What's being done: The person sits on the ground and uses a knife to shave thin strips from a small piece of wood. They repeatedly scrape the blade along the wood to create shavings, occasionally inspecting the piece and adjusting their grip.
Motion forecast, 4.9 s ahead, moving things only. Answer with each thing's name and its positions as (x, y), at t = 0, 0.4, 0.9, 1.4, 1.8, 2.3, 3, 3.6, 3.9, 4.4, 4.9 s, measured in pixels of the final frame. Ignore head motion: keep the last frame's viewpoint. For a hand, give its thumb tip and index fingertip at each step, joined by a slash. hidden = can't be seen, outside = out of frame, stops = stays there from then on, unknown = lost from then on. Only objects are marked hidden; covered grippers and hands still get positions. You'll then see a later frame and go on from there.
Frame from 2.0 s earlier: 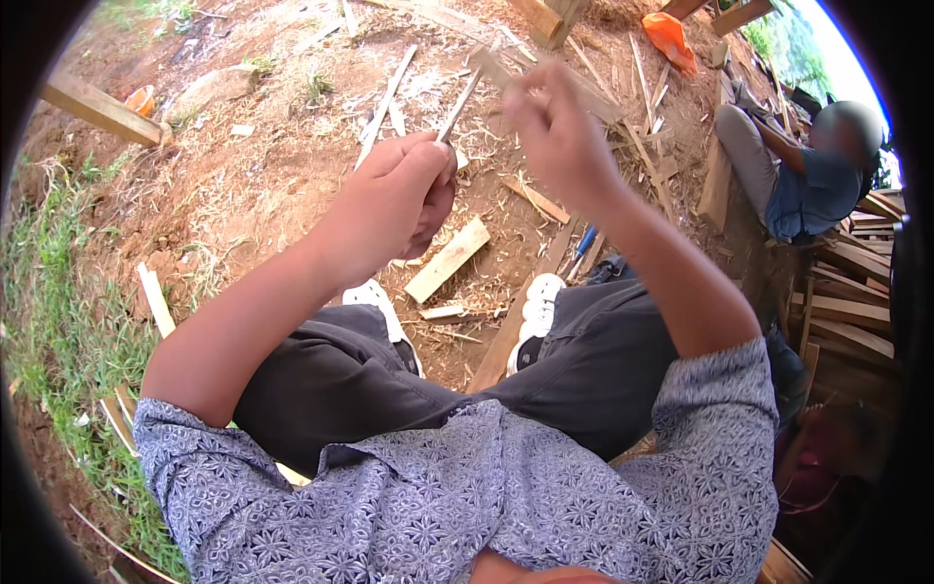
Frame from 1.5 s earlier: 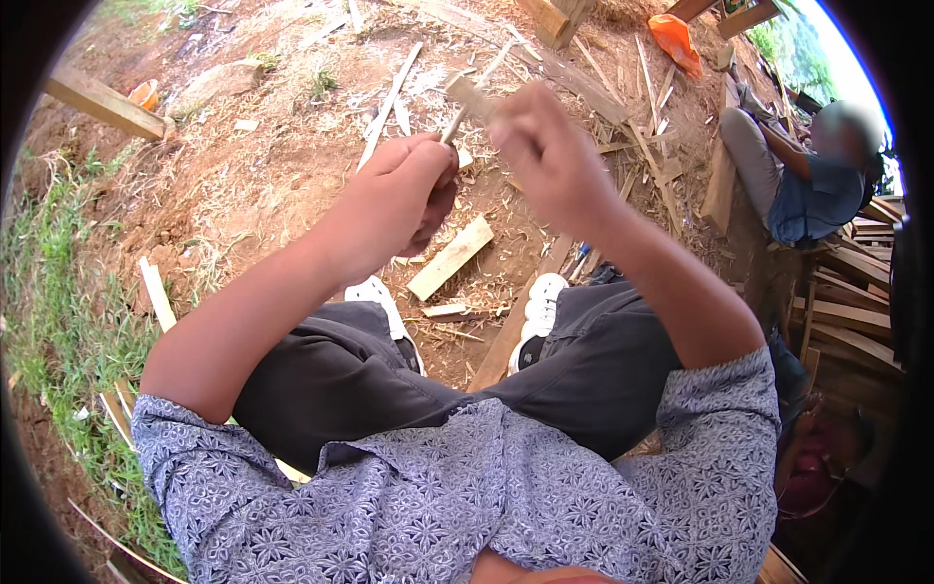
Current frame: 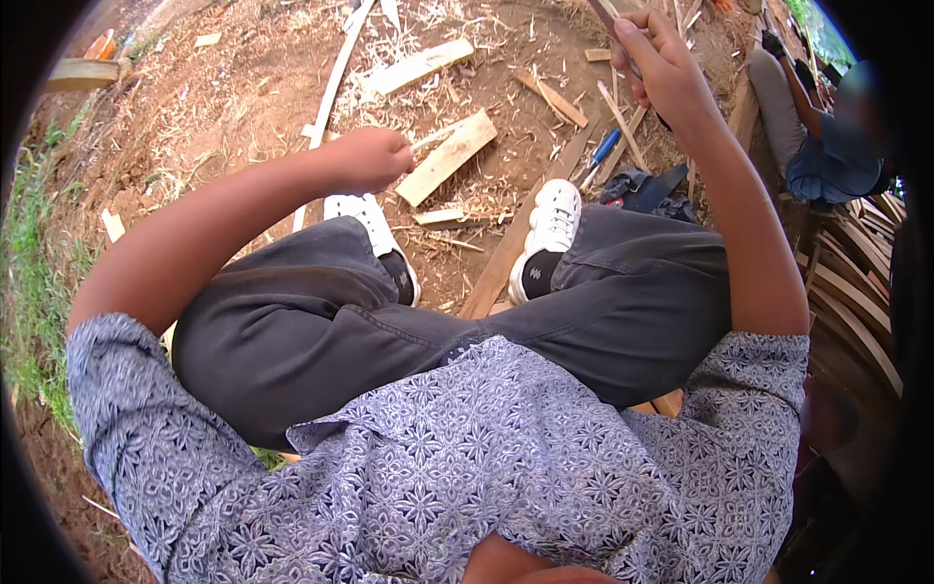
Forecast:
thin wooden stick: (435, 136) (433, 173) (438, 163) (444, 152) (437, 147) (437, 148) (425, 141) (402, 132) (391, 129) (409, 141) (428, 147)
small knife: (606, 18) (548, 98) (459, 168) (449, 175) (450, 177) (455, 175) (431, 149) (421, 143) (415, 139) (443, 167) (443, 164)
left hand: (409, 156)/(402, 167) (409, 187)/(406, 187) (440, 137)/(445, 162) (433, 132)/(447, 147) (415, 125)/(408, 127) (416, 135)/(402, 129) (419, 132)/(406, 129) (384, 122)/(377, 125) (387, 121)/(378, 126) (387, 118)/(384, 120) (411, 133)/(399, 132)
right hand: (621, 27)/(617, 29) (562, 108)/(561, 114) (459, 179)/(460, 182) (453, 186)/(455, 176) (450, 191)/(453, 182) (443, 180)/(446, 167) (432, 165)/(434, 149) (417, 159)/(421, 142) (416, 160)/(420, 140) (433, 172)/(440, 149) (440, 179)/(444, 163)

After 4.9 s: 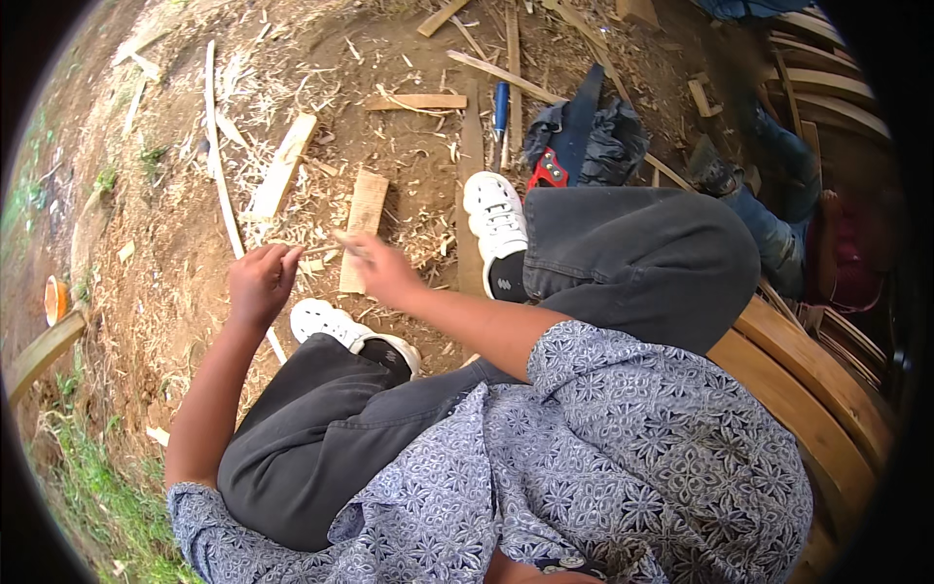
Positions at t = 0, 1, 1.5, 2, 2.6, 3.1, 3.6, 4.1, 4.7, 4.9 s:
small knife: (350, 245) (380, 246) (375, 236) (362, 231) (363, 229) (364, 228) (357, 238) (349, 250) (370, 236) (360, 237)
left hand: (297, 253)/(290, 257) (301, 237)/(293, 240) (303, 243)/(292, 246) (319, 247)/(305, 242) (296, 249)/(292, 237) (270, 246)/(260, 259) (290, 257)/(276, 263) (301, 250)/(286, 259) (294, 243)/(282, 253) (293, 245)/(282, 252)
right hand: (355, 261)/(352, 242) (375, 254)/(371, 237) (384, 243)/(382, 232) (368, 246)/(366, 224) (357, 247)/(356, 224) (371, 239)/(370, 234) (350, 249)/(357, 244) (348, 260)/(357, 262) (370, 244)/(377, 256) (362, 246)/(371, 249)

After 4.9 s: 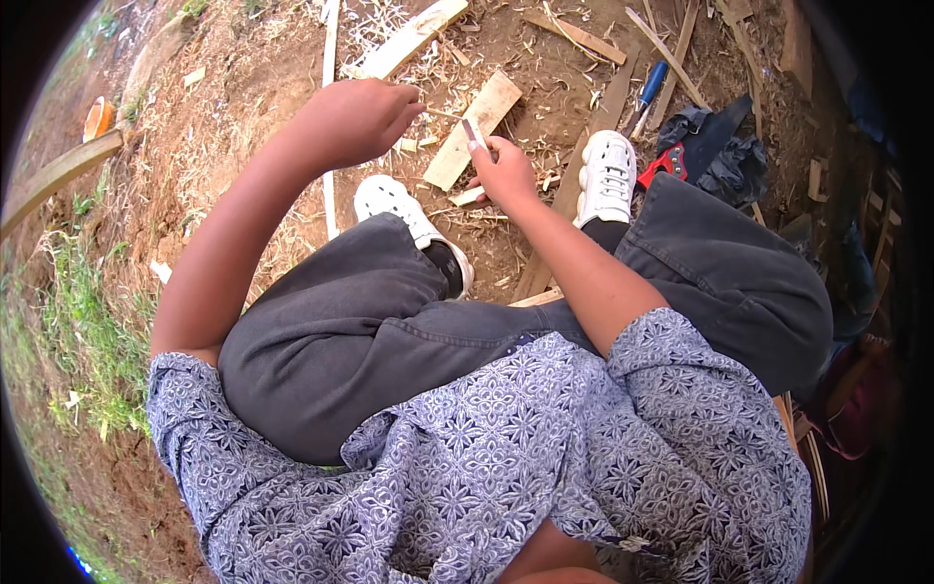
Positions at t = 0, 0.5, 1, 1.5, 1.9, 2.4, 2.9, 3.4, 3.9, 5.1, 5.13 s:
thin wooden stick: (442, 114) (443, 113) (453, 110) (439, 110) (450, 111) (447, 106) (441, 108) (445, 106) (445, 97) (435, 56) (431, 54)
small knife: (473, 134) (468, 120) (476, 121) (445, 103) (421, 137) (476, 127) (452, 100) (471, 135) (463, 100) (469, 70) (470, 69)
left hand: (414, 109)/(393, 113) (424, 112)/(401, 117) (429, 110)/(404, 112) (425, 105)/(403, 108) (428, 106)/(401, 108) (428, 98)/(403, 104) (440, 101)/(416, 104) (429, 86)/(411, 85) (436, 93)/(418, 90) (467, 129)/(446, 106) (470, 127)/(450, 101)
right hand: (472, 144)/(477, 152) (467, 136)/(477, 136) (473, 133)/(477, 129) (453, 127)/(458, 121) (436, 154)/(442, 147) (472, 139)/(478, 137) (464, 130)/(471, 126) (476, 151)/(479, 151) (468, 128)/(476, 115) (476, 95)/(481, 84) (476, 95)/(481, 83)

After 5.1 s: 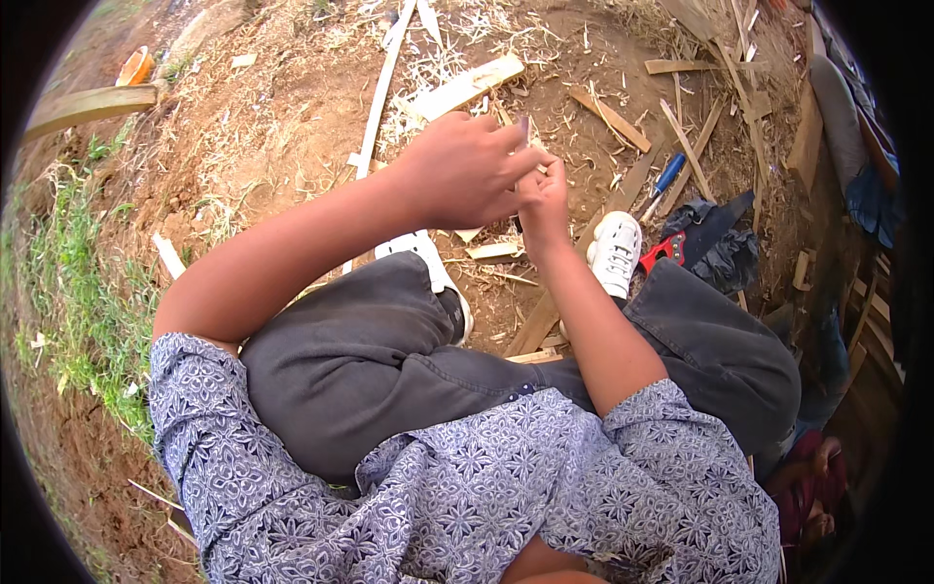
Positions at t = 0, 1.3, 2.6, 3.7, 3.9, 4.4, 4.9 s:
thin wooden stick: (505, 117) (513, 128) (500, 167) (497, 165) (497, 166) (502, 163) (475, 154)
small knife: (522, 134) (524, 131) (515, 173) (511, 170) (497, 150) (521, 185) (486, 157)
left hand: (523, 193)/(510, 165) (525, 192)/(509, 168) (489, 155)/(457, 160) (490, 149)/(445, 162) (488, 152)/(443, 166) (488, 148)/(444, 164) (468, 140)/(424, 161)
right hand: (523, 160)/(527, 149) (524, 159)/(530, 152) (508, 186)/(519, 175) (506, 189)/(515, 181) (492, 180)/(501, 170) (517, 200)/(524, 190) (487, 190)/(492, 172)

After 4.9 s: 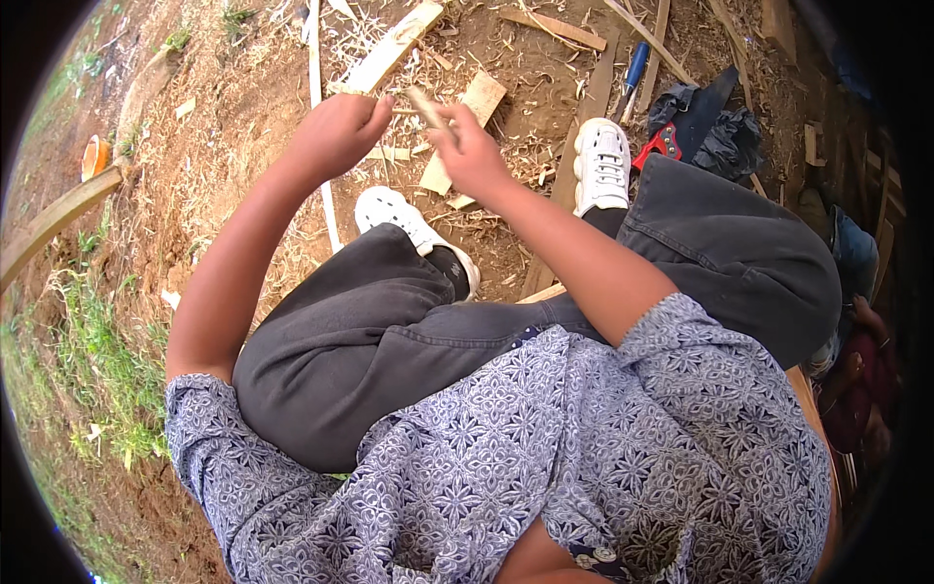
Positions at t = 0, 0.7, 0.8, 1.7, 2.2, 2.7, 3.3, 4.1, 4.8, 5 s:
thin wooden stick: (406, 111) (418, 103) (413, 105) (412, 111) (414, 113) (419, 109) (428, 116) (412, 116) (421, 115) (421, 114)
small knife: (428, 109) (477, 127) (434, 103) (462, 115) (458, 111) (468, 116) (469, 119) (430, 111) (469, 120) (467, 123)
left hand: (391, 102)/(360, 137) (381, 88)/(369, 106) (399, 96)/(390, 103) (399, 104)/(392, 104) (400, 105)/(392, 112) (392, 106)/(394, 103) (408, 116)/(381, 129) (399, 115)/(375, 134) (398, 107)/(372, 130) (398, 105)/(372, 128)
right hand: (440, 140)/(440, 121) (477, 140)/(488, 132) (445, 132)/(451, 119) (460, 130)/(469, 117) (458, 129)/(468, 116) (469, 130)/(475, 133) (463, 134)/(475, 128) (440, 134)/(450, 125) (470, 132)/(470, 138) (466, 129)/(465, 142)

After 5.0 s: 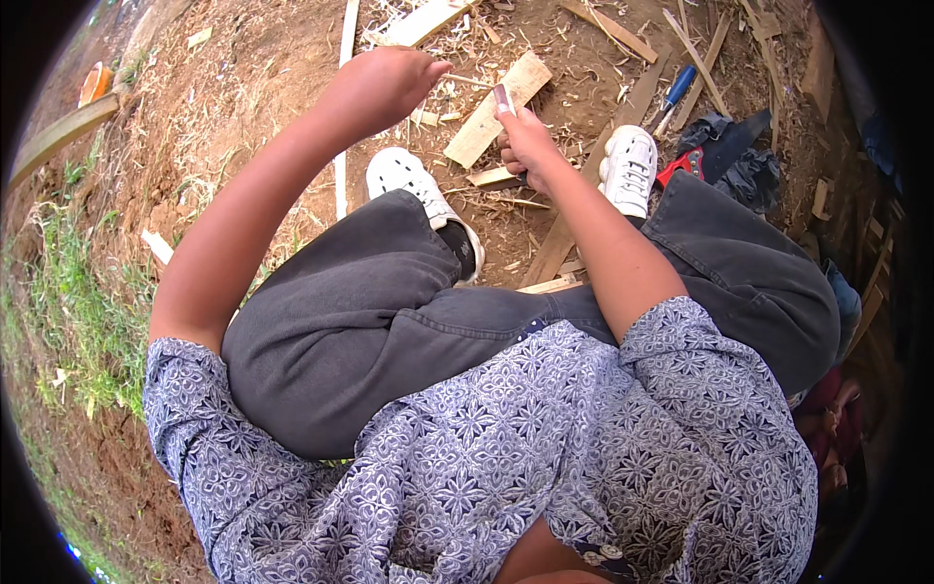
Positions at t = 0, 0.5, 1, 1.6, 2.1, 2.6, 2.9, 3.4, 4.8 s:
small knife: (504, 99) (513, 85) (513, 83) (476, 72) (483, 76) (508, 95) (505, 93) (479, 79) (480, 76)
left hand: (446, 65)/(408, 84) (454, 67)/(417, 84) (466, 75)/(426, 94) (466, 73)/(432, 89) (459, 74)/(424, 92) (465, 74)/(427, 94) (471, 77)/(427, 94) (455, 77)/(412, 97) (438, 80)/(432, 66)
right hand: (502, 106)/(497, 118) (518, 93)/(512, 103) (518, 88)/(513, 95) (479, 93)/(480, 90) (482, 93)/(484, 91) (506, 101)/(508, 102) (503, 103)/(507, 108) (481, 93)/(480, 97) (482, 95)/(482, 87)

